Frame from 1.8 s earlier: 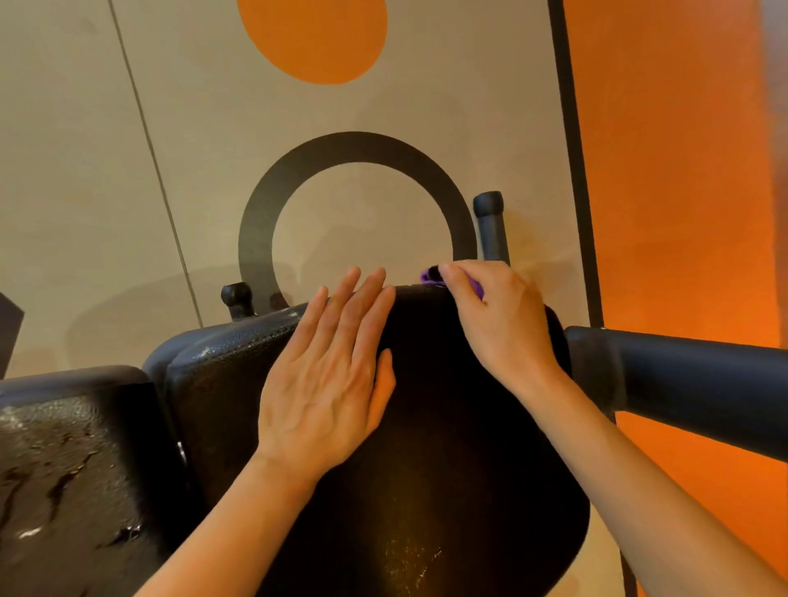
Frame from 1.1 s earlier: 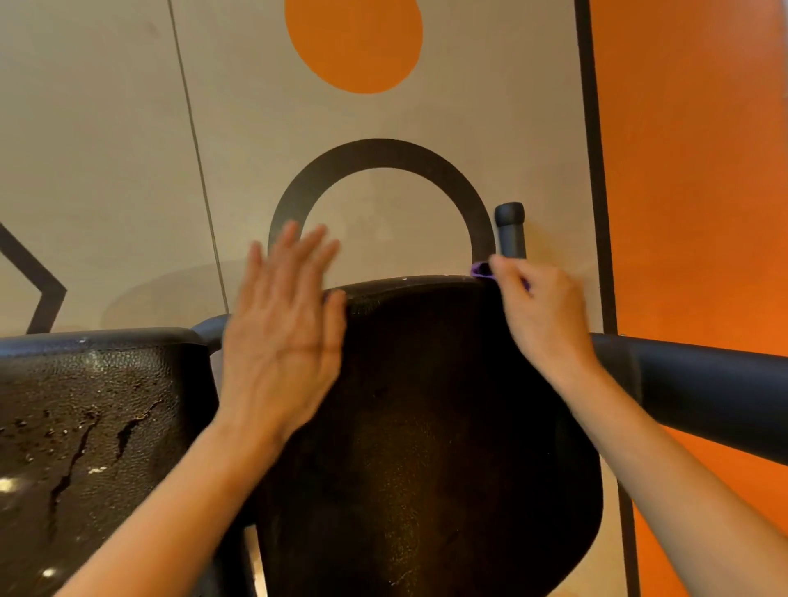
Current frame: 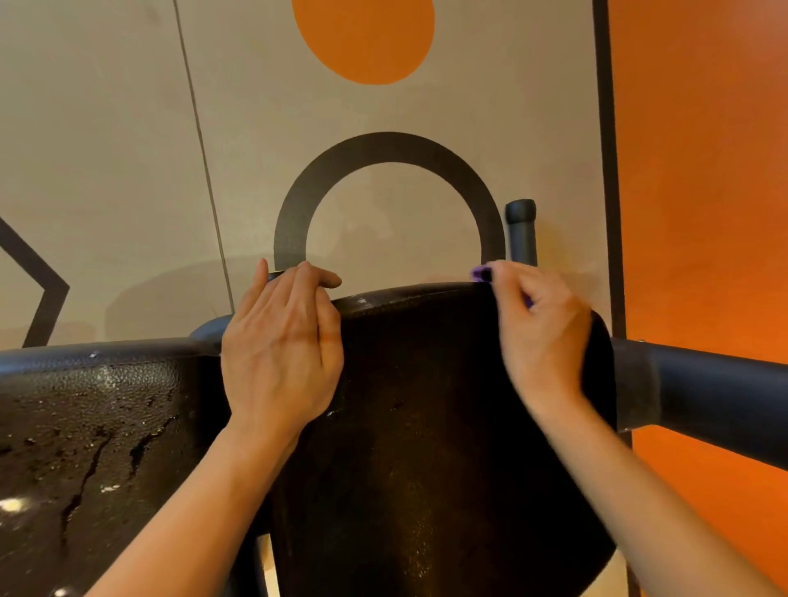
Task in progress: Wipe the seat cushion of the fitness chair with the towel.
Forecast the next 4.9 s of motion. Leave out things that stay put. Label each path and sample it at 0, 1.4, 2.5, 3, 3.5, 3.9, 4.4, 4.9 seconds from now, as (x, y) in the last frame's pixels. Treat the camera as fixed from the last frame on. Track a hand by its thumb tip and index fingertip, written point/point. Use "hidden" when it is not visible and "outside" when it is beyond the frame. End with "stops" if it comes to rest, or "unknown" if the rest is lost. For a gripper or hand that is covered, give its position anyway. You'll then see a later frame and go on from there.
purple and gray towel: (492, 276) (355, 298) (243, 339) (267, 421) (273, 462) (175, 430) (207, 528) (206, 570)
left hand: (316, 285)/(327, 282) (186, 352)/(201, 342) (179, 366)/(195, 359) (180, 358)/(200, 345) (166, 379)/(190, 319) (116, 489)/(114, 403) (122, 522)/(109, 446) (109, 583)/(94, 512)
right hand: (499, 266)/(477, 282) (353, 291)/(341, 285) (232, 369)/(224, 333) (271, 468)/(250, 427) (283, 508)/(259, 465) (176, 469)/(206, 406) (187, 558)/(234, 489) outside/(231, 537)

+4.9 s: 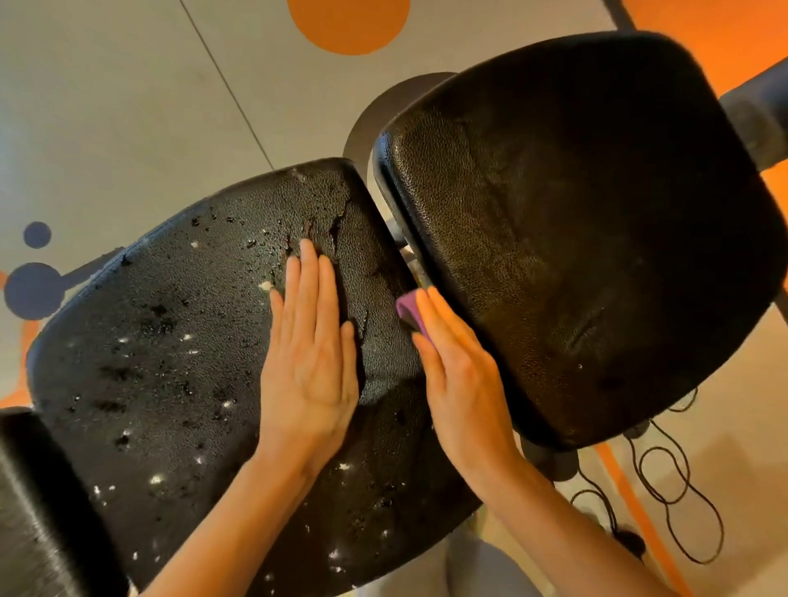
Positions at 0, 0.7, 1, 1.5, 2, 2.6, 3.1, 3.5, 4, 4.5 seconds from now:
purple and gray towel: (412, 311) (405, 311) (478, 450) (485, 442) (457, 432) (353, 498) (457, 411) (433, 396) (304, 458) (399, 352)
left hand: (350, 316)/(323, 253) (355, 380)/(325, 319) (355, 375)/(324, 316) (354, 378)/(321, 316) (287, 443)/(285, 375) (286, 442)/(285, 377) (285, 441)/(283, 375) (286, 442)/(283, 376) (211, 388)/(196, 318) (207, 382)/(192, 310)
right hand: (413, 335)/(421, 284) (412, 336)/(420, 289) (483, 480)/(493, 424) (487, 467)/(494, 430) (452, 458)/(481, 419) (354, 528)/(378, 482) (445, 435)/(478, 402) (413, 422)/(453, 392) (293, 492)/(312, 436) (389, 376)/(423, 335)

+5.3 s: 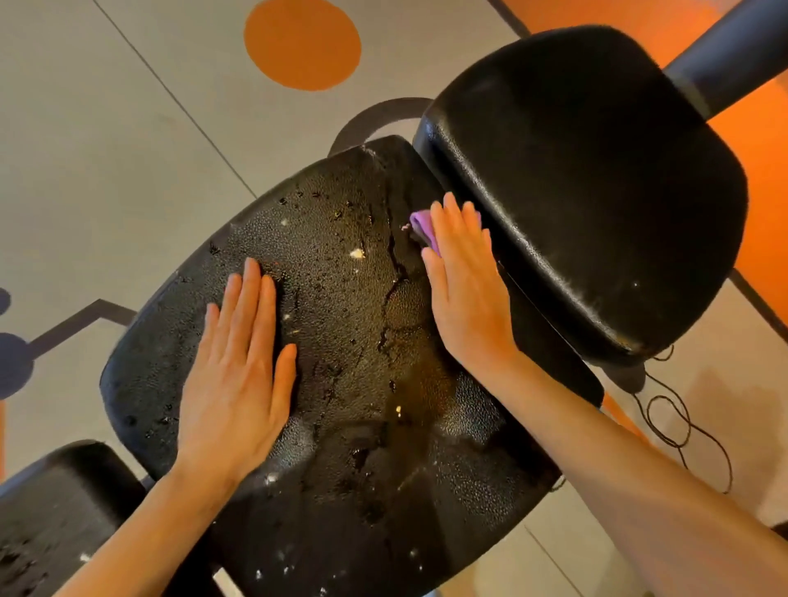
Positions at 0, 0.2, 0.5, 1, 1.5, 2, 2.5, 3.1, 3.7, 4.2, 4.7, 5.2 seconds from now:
purple and gray towel: (426, 229) (456, 303) (404, 189) (370, 154) (378, 141) (280, 202) (360, 271) (330, 285) (406, 283) (368, 170) (192, 257) (245, 275)
left hand: (292, 344)/(267, 279) (293, 343)/(267, 277) (291, 344)/(268, 276) (289, 343)/(268, 279) (287, 343)/(265, 277) (252, 361)/(206, 303) (252, 359)/(205, 300) (250, 359)/(203, 301) (246, 359)/(200, 301) (205, 388)/(139, 336) (207, 387)/(143, 333) (191, 421)/(127, 368)
right hand: (430, 250)/(441, 206) (454, 336)/(451, 280) (399, 218)/(413, 169) (376, 175)/(378, 125) (383, 154)/(394, 114) (277, 236)/(273, 175) (349, 308)/(346, 242) (334, 322)/(332, 261) (397, 305)/(416, 245) (349, 187)/(384, 137) (201, 271)/(185, 217) (252, 313)/(241, 249)

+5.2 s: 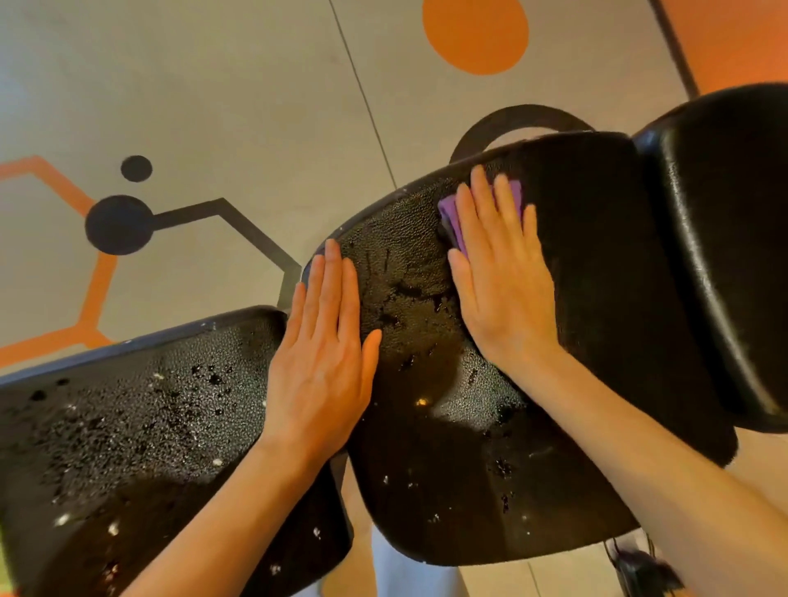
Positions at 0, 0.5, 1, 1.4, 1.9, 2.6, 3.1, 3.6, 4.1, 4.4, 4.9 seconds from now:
purple and gray towel: (465, 214) (455, 328) (404, 283) (398, 247) (353, 377) (382, 453) (421, 467) (415, 405) (527, 327) (432, 436) (562, 437)
left hand: (377, 325)/(341, 259) (374, 325)/(338, 260) (328, 356)/(308, 285) (296, 365)/(272, 291) (283, 372)/(260, 299) (323, 398)/(316, 326) (370, 441)/(348, 360) (371, 441)/(348, 360) (381, 462)/(384, 389) stops
right hand: (456, 251)/(470, 190) (450, 362)/(456, 301) (404, 316)/(402, 255) (396, 280)/(400, 219) (348, 419)/(333, 360) (372, 496)/(366, 435) (411, 511)/(404, 445) (395, 437)/(410, 377) (503, 354)/(537, 306) (418, 468)/(437, 408) (539, 454)/(589, 418)

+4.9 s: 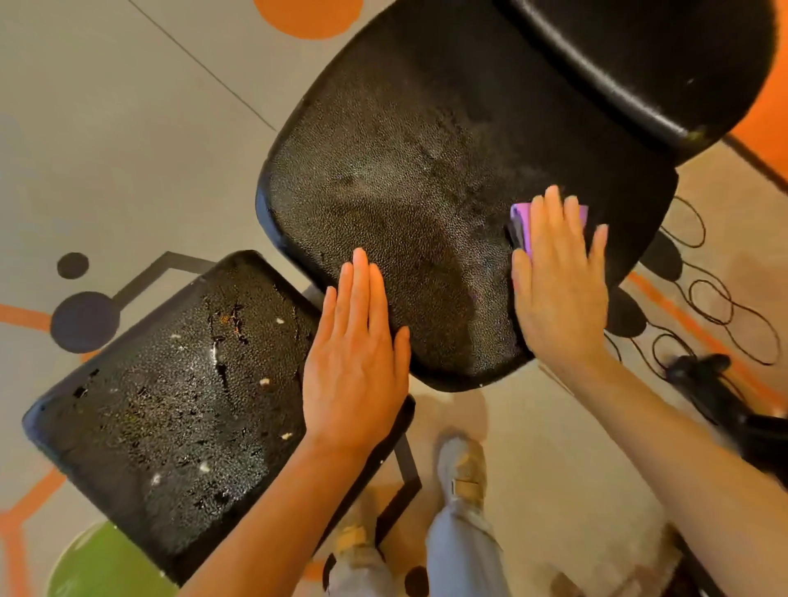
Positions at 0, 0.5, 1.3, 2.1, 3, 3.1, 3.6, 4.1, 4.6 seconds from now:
purple and gray towel: (534, 227) (558, 251) (528, 249) (510, 295) (562, 265) (585, 270) (541, 360) (554, 362) (622, 281)
left hand: (401, 323)/(367, 263) (407, 326)/(372, 265) (462, 320)/(468, 262) (462, 320)/(467, 261) (471, 323)/(500, 269) (473, 323)/(508, 276) (484, 332)/(515, 277) (520, 316)/(551, 262) (600, 234)/(630, 194)
right hand: (524, 251)/(546, 199) (531, 271)/(567, 229) (514, 280)/(541, 230) (503, 327)/(503, 274) (548, 281)/(578, 248) (567, 290)/(605, 269) (525, 357)/(573, 351) (520, 367)/(582, 359) (614, 288)/(648, 265)

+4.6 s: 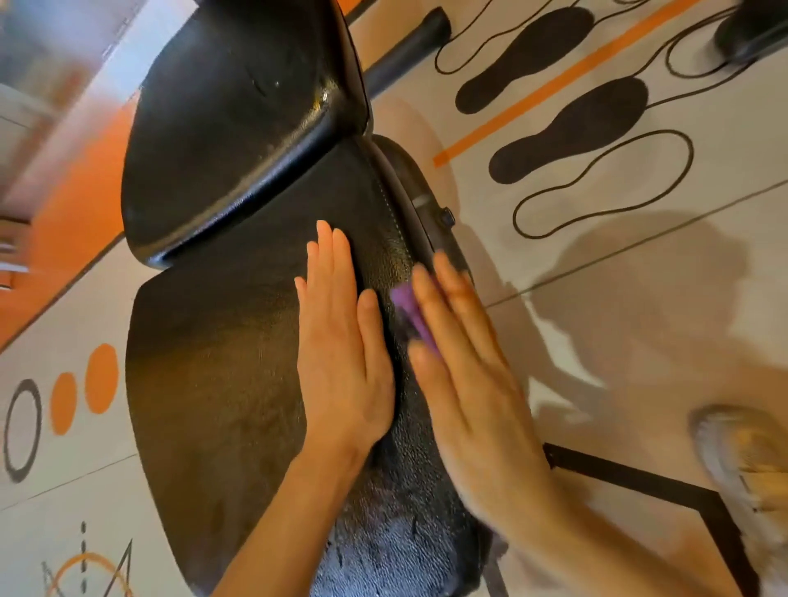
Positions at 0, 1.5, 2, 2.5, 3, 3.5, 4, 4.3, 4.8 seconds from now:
purple and gray towel: (412, 316) (360, 126) (276, 123) (123, 262) (108, 309) (77, 302) (126, 321) (129, 405) (129, 426)
left hand: (362, 292)/(333, 234) (360, 287)/(340, 234) (282, 325)/(249, 284) (148, 450)/(124, 416) (138, 448)/(103, 442) (120, 435)/(99, 447) (118, 446)/(152, 436) (129, 447)/(170, 428) (133, 447)/(172, 430)
right hand: (415, 336)/(411, 265) (344, 115)/(350, 152) (254, 134)/(264, 123) (108, 278)/(120, 262) (99, 324)/(103, 314) (67, 315)/(75, 309) (114, 327)/(134, 331) (109, 403)/(147, 398) (112, 418)/(139, 415)

